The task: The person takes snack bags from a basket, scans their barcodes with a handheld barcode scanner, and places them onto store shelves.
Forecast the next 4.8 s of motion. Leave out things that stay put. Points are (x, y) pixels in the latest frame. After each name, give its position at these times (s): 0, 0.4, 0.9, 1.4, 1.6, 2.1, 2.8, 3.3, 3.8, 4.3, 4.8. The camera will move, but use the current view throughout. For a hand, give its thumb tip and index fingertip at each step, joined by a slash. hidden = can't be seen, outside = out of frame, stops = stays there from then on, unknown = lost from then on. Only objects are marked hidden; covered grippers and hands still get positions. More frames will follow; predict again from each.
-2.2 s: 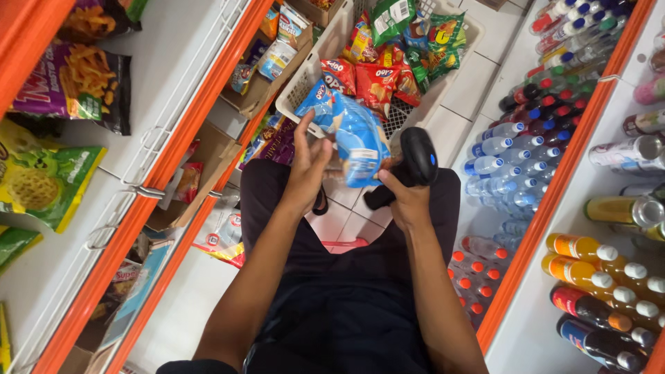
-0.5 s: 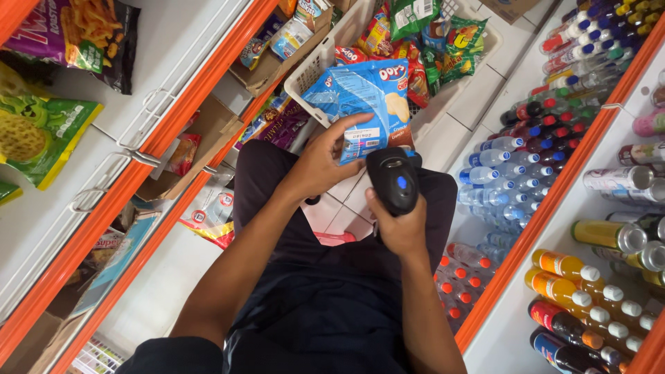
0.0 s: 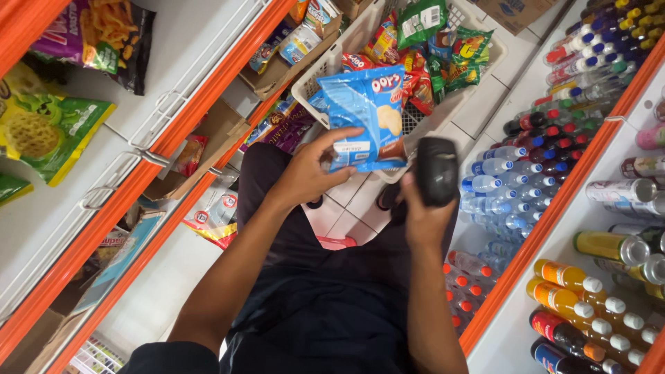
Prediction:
black handheld barcode scanner: (435, 171) (410, 143) (335, 158) (23, 291) outside hidden hidden (144, 197) (371, 146) (394, 141) (394, 143)
blue Oops cassava chips bag: (365, 117) (351, 138) (274, 129) (34, 229) outside outside outside outside stops
blue Oops cassava chips bag: (318, 101) (318, 101) (318, 101) (318, 101) (318, 101) (318, 101) (318, 101) (318, 101) (318, 101) (342, 121) (341, 118)
left hand: (352, 174)/(360, 131) (314, 178)/(321, 161) (214, 237)/(184, 203) outside outside unknown
right hand: (398, 178)/(406, 178) (363, 166)/(378, 138) (277, 181)/(297, 145) (24, 335)/outside outside unknown

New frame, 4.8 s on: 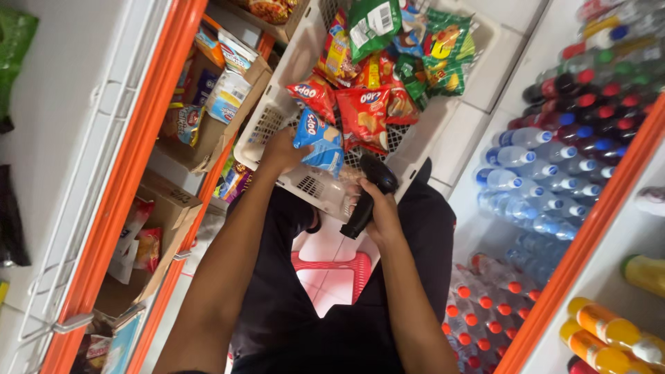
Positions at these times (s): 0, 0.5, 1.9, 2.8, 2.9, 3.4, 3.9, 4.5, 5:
black handheld barcode scanner: (375, 180) (379, 206) (234, 346) outside outside outside outside outside outside
blue Oops cassava chips bag: (319, 142) (311, 206) outside outside outside outside outside outside outside
left hand: (311, 152)/(302, 142) (274, 225)/(271, 210) outside outside outside outside outside outside outside
right hand: (364, 183)/(360, 181) (350, 214)/(361, 191) (206, 361)/(213, 335) outside outside outside outside outside outside

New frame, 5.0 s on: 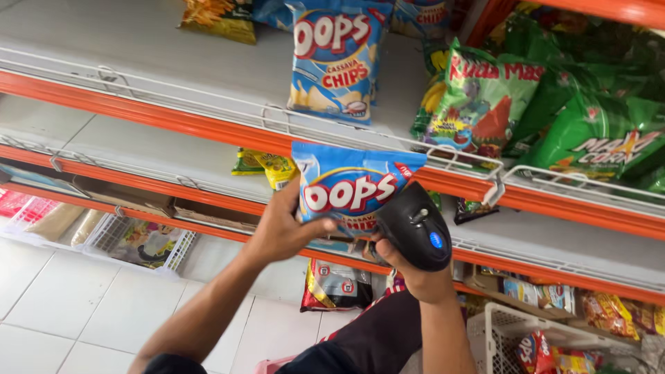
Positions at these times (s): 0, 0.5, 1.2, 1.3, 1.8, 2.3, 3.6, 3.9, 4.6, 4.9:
black handheld barcode scanner: (416, 226) (404, 100) (385, 98) (382, 97) (403, 180) outside outside outside outside outside
blue Oops cassava chips bag: (353, 190) (341, 36) (332, 46) (331, 44) (349, 34) stops
left hand: (336, 221)/(327, 179) (330, 81)/(307, 37) (320, 86)/(298, 41) (317, 84)/(294, 33) (329, 117)/(321, 105) (532, 359)/(534, 355) outside outside outside outside
right hand: (387, 241)/(392, 216) (364, 125)/(372, 102) (359, 120)/(359, 106) (358, 118)/(356, 106) (377, 198)/(386, 186) (519, 371)/(529, 370) outside outside outside outside

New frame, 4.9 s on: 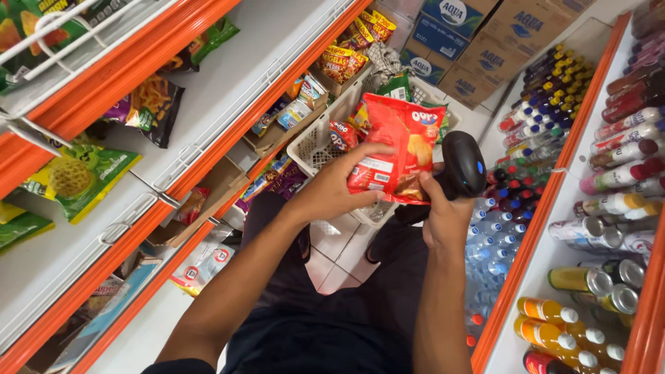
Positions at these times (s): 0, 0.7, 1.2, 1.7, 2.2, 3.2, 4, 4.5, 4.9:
black handheld barcode scanner: (461, 166) (378, 205) (383, 206) (388, 202) (413, 184) (6, 293) hidden hidden hidden
red Oops cassava chips bag: (398, 149) (371, 122) (361, 125) (356, 130) (356, 178) outside hidden hidden outside
left hand: (378, 198)/(392, 154) (376, 177)/(367, 125) (366, 178)/(356, 130) (358, 183)/(350, 136) (341, 217)/(344, 184) outside unknown
right hand: (422, 176)/(435, 168) (354, 218)/(368, 202) (359, 217)/(370, 209) (359, 222)/(368, 217) (377, 202)/(393, 182) outside unknown

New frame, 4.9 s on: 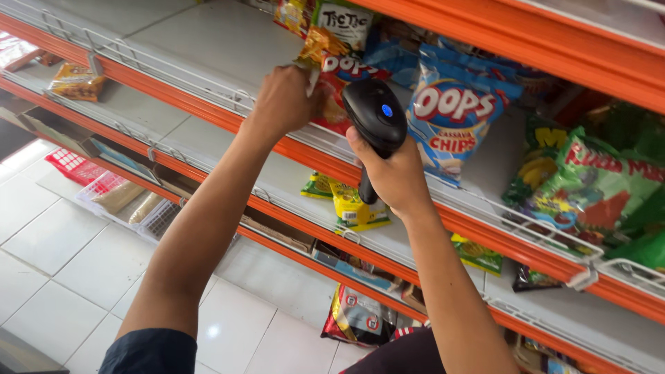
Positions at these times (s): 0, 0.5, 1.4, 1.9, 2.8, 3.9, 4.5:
black handheld barcode scanner: (375, 119) (525, 333) outside outside outside outside outside
red Oops cassava chips bag: (343, 91) (326, 76) stops
left hand: (325, 97)/(311, 93) (462, 303)/(469, 299) outside outside outside outside outside
right hand: (351, 138)/(355, 136) (493, 340)/(493, 311) outside outside outside outside outside

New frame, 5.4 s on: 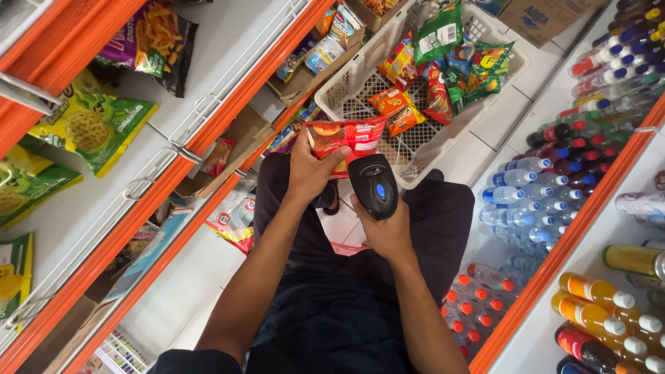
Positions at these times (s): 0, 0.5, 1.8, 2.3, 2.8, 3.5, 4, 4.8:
black handheld barcode scanner: (374, 186) (417, 175) (27, 356) outside hidden outside (287, 172) (424, 162)
red Oops cassava chips bag: (344, 142) (353, 146) outside hidden hidden hidden hidden hidden
orange and yellow snack bag: (397, 110) (397, 110) (397, 110) (397, 110) (397, 110) (397, 110) (397, 110) (378, 121)
left hand: (348, 149)/(331, 128) (352, 159)/(338, 135) outside unknown
right hand: (351, 199)/(361, 192) (393, 178)/(393, 175) outside outside unknown

